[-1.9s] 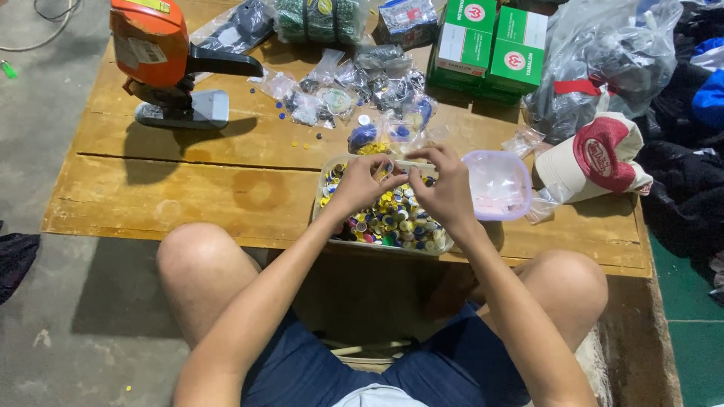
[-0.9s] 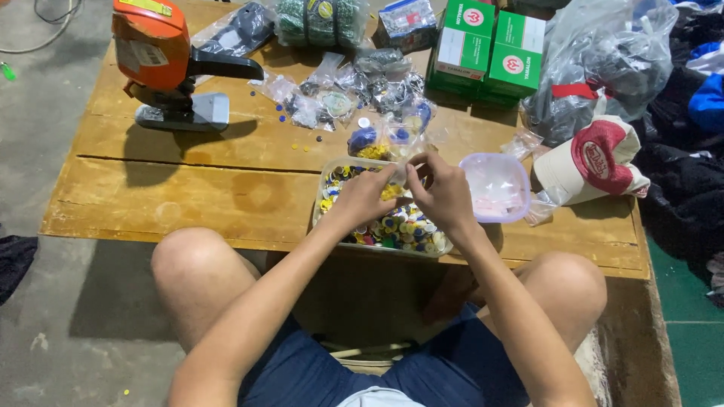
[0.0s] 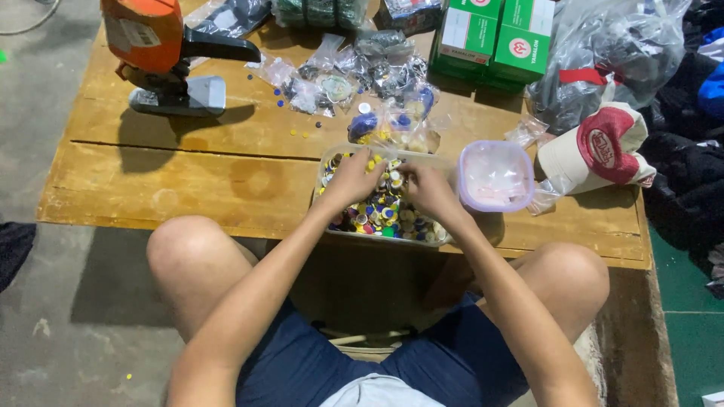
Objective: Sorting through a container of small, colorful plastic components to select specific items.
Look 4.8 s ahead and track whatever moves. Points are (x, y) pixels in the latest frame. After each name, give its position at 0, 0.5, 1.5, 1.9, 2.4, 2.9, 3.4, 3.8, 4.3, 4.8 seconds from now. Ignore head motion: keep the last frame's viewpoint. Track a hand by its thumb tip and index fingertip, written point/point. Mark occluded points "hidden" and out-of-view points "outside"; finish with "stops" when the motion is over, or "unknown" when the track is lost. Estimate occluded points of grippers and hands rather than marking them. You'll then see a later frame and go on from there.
small clear plastic bag: (378, 162) (381, 170) (383, 176) (384, 173) (379, 167) (380, 167) (381, 166) (386, 170) (387, 176) (380, 160)
left hand: (392, 169)/(376, 167) (372, 186)/(366, 172) (375, 186)/(374, 179) (385, 185)/(381, 175) (386, 178)/(376, 169) (390, 176)/(386, 173) (391, 174)/(387, 171) (393, 182)/(380, 159) (387, 188)/(383, 168) (387, 173)/(383, 162)
right hand: (408, 178)/(395, 170) (406, 199)/(404, 195) (383, 195)/(394, 191) (384, 185)/(390, 187) (393, 181)/(390, 176) (390, 177)/(388, 167) (386, 175)/(389, 165) (401, 165)/(401, 155) (398, 176)/(390, 162) (404, 160)/(402, 152)

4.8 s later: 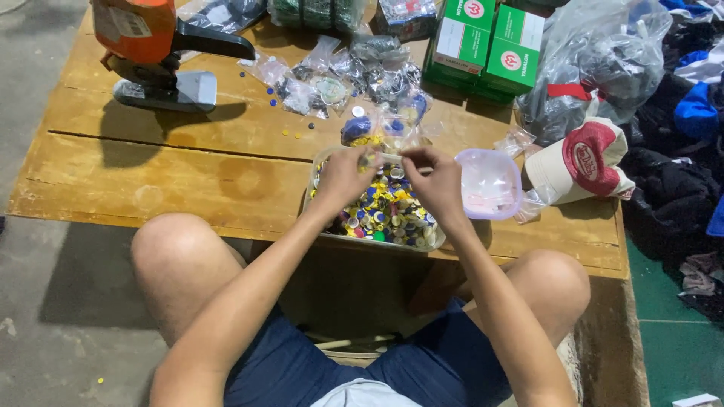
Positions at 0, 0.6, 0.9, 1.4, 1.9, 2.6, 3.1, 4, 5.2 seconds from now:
small clear plastic bag: (374, 159) (374, 188) (366, 178) (367, 176) (374, 188) (366, 169) (369, 167) stops
left hand: (382, 173)/(378, 162) (374, 205)/(378, 185) (360, 188)/(364, 179) (362, 182)/(366, 172) (364, 184)/(371, 186) (375, 174)/(374, 174) (383, 169)/(383, 172) (384, 176)/(391, 165) (378, 176)/(386, 165)
right hand: (400, 161)/(398, 153) (391, 200)/(385, 188) (386, 198)/(381, 192) (387, 189)/(387, 183) (387, 190)/(384, 184) (379, 185)/(378, 177) (386, 183)/(378, 165) (392, 187)/(380, 167) (389, 181)/(380, 165)

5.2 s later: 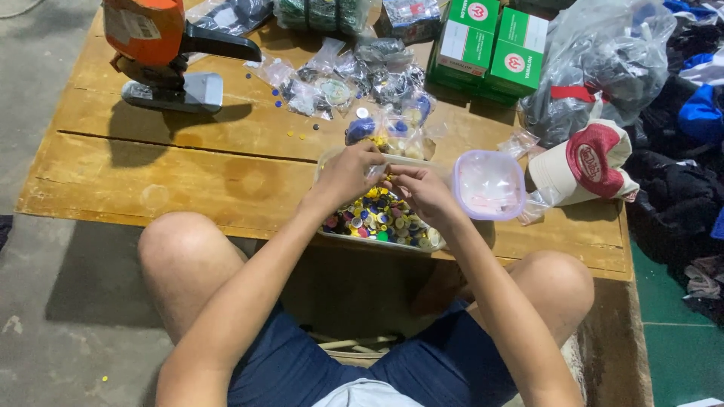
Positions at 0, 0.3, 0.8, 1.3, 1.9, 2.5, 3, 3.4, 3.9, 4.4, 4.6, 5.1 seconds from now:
small clear plastic bag: (376, 171) (377, 173) (374, 167) (374, 185) (372, 170) (372, 160) (374, 190) (374, 183) (378, 168) (382, 180) stops
left hand: (381, 177)/(389, 166) (381, 177)/(389, 169) (381, 171)/(385, 160) (370, 190)/(376, 182) (376, 172)/(381, 171) (392, 162)/(396, 157) (370, 198)/(373, 188) (370, 189)/(372, 187) (396, 177)/(391, 167) (391, 195)/(382, 181) (406, 194)/(387, 179) (403, 203)/(387, 179)
right hand: (391, 182)/(383, 166) (387, 180)/(382, 159) (387, 178)/(382, 160) (414, 159)/(425, 176) (401, 188)/(385, 181) (403, 164)/(392, 167) (399, 164)/(408, 183) (393, 169)/(393, 185) (400, 165)/(385, 171) (412, 179)/(396, 157) (411, 181)/(395, 161) (406, 184)/(395, 158)

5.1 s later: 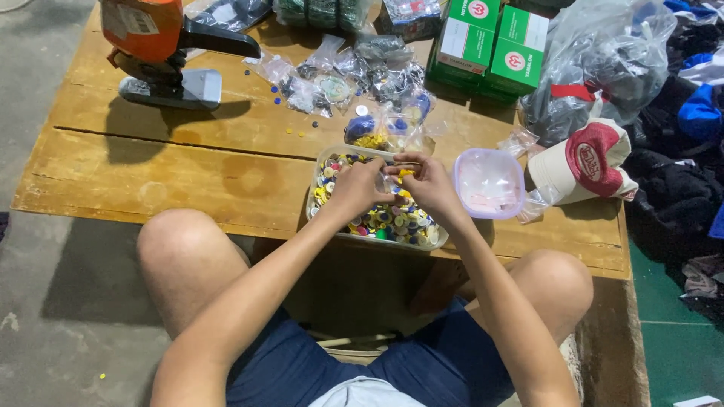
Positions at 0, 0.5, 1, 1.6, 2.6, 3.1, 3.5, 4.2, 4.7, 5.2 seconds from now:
small clear plastic bag: (385, 180) (384, 177) (384, 176) (368, 148) (369, 176) (374, 186) (367, 172) (365, 183) (367, 184) hidden
left hand: (402, 200)/(386, 176) (395, 190)/(386, 171) (399, 190)/(388, 171) (380, 134)/(375, 140) (367, 184)/(368, 171) (369, 193)/(373, 179) (368, 177)/(370, 165) (359, 187)/(365, 177) (363, 187)/(370, 176) (348, 190)/(348, 187)
right hand: (405, 182)/(394, 155) (403, 176)/(395, 154) (399, 176)/(395, 152) (413, 195)/(411, 179) (390, 188)/(386, 175) (394, 199)/(388, 190) (383, 190)/(381, 183) (383, 191)/(378, 184) (411, 187)/(407, 176) (400, 186)/(397, 184)

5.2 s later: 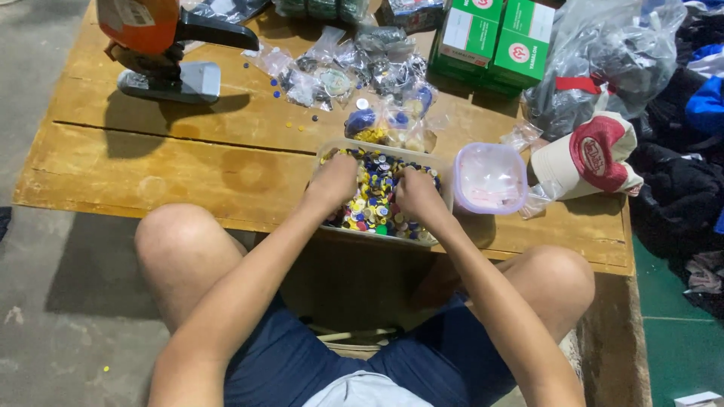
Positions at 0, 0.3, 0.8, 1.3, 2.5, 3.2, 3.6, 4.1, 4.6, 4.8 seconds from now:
small clear plastic bag: hidden hidden hidden hidden (367, 174) (373, 172) (378, 171) (365, 158) (375, 180) (371, 169)
left hand: (349, 185)/(349, 182) (360, 171)/(361, 178) (375, 156)/(380, 157) (377, 159)/(387, 160) (362, 177)/(372, 170) (370, 167)/(380, 169) (389, 176)/(394, 168) (366, 160)/(378, 150) (376, 183)/(377, 176) (370, 174)/(373, 170)
right hand: (401, 181)/(398, 178) (398, 185)/(389, 182) (401, 180)/(385, 166) (395, 155)/(389, 168) (386, 186)/(379, 177) (395, 170)/(395, 160) (395, 172)/(388, 170) (413, 151)/(428, 171) (389, 187)/(386, 181) (392, 167)/(390, 171)

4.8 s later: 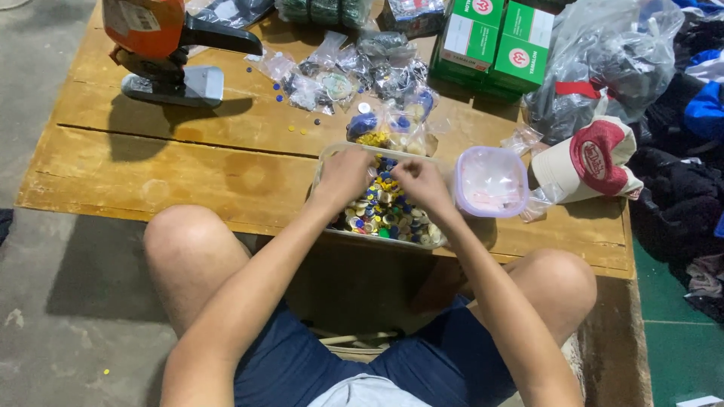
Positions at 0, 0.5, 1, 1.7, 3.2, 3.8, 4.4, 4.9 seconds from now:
small clear plastic bag: (372, 172) (381, 184) (380, 176) (379, 165) (381, 175) (383, 172) (376, 164) (381, 159)
left hand: (371, 177)/(373, 172) (381, 187)/(388, 180) (379, 184)/(389, 181) (388, 166)/(392, 163) (383, 180)/(387, 173) (390, 178)/(391, 172) (388, 167)/(391, 161) (395, 159)/(399, 152)
right hand: (393, 170)/(391, 173) (406, 164)/(406, 178) (403, 183)/(401, 176) (404, 168)/(399, 171) (394, 180)/(411, 184) (394, 174)/(395, 171) (397, 168)/(394, 162) (407, 160)/(406, 162)

